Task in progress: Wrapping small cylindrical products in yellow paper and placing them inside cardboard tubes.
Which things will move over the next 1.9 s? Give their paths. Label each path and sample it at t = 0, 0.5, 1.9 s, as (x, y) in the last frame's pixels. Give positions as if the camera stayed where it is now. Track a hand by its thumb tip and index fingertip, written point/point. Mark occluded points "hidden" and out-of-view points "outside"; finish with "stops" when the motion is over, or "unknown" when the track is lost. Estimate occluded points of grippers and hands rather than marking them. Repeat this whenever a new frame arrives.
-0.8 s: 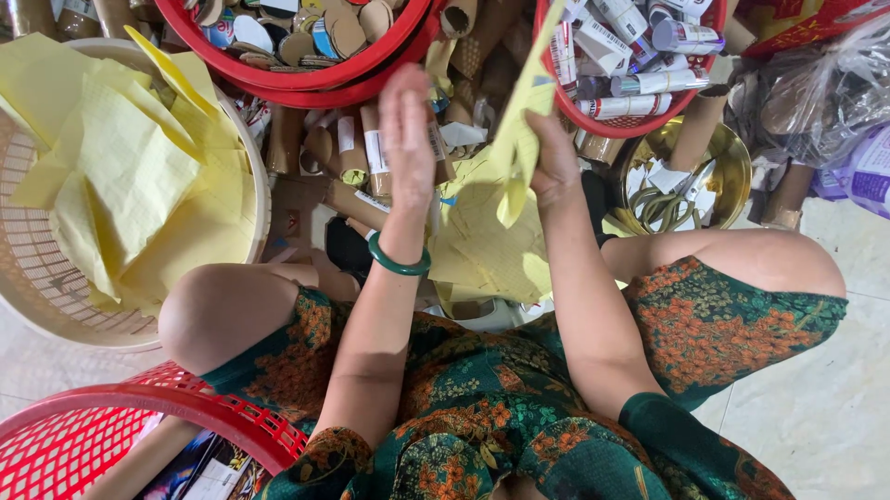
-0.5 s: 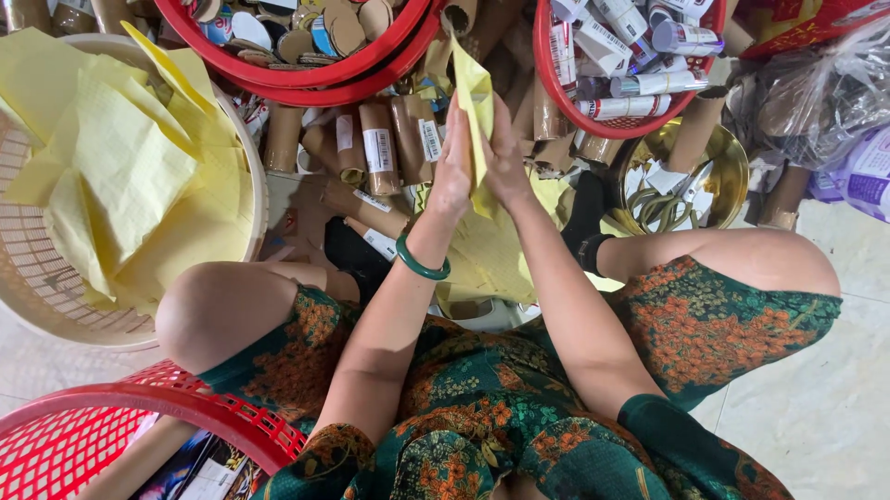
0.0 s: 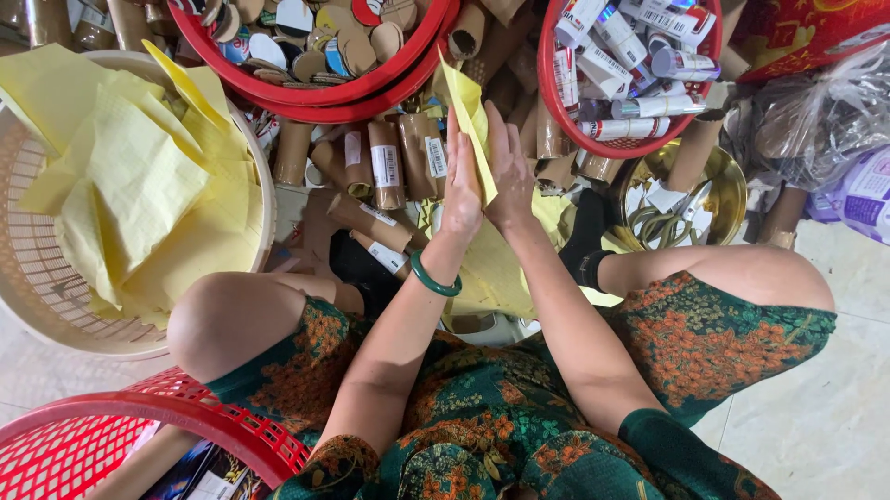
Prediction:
yellow paper sheet wrapped around a small tube: (470, 128) (449, 115) (476, 170)
left hand: (460, 134)/(456, 104) (466, 123)/(452, 104) (491, 178)/(497, 147)
right hand: (471, 149)/(495, 101) (474, 149)/(481, 125) (515, 170)/(514, 157)

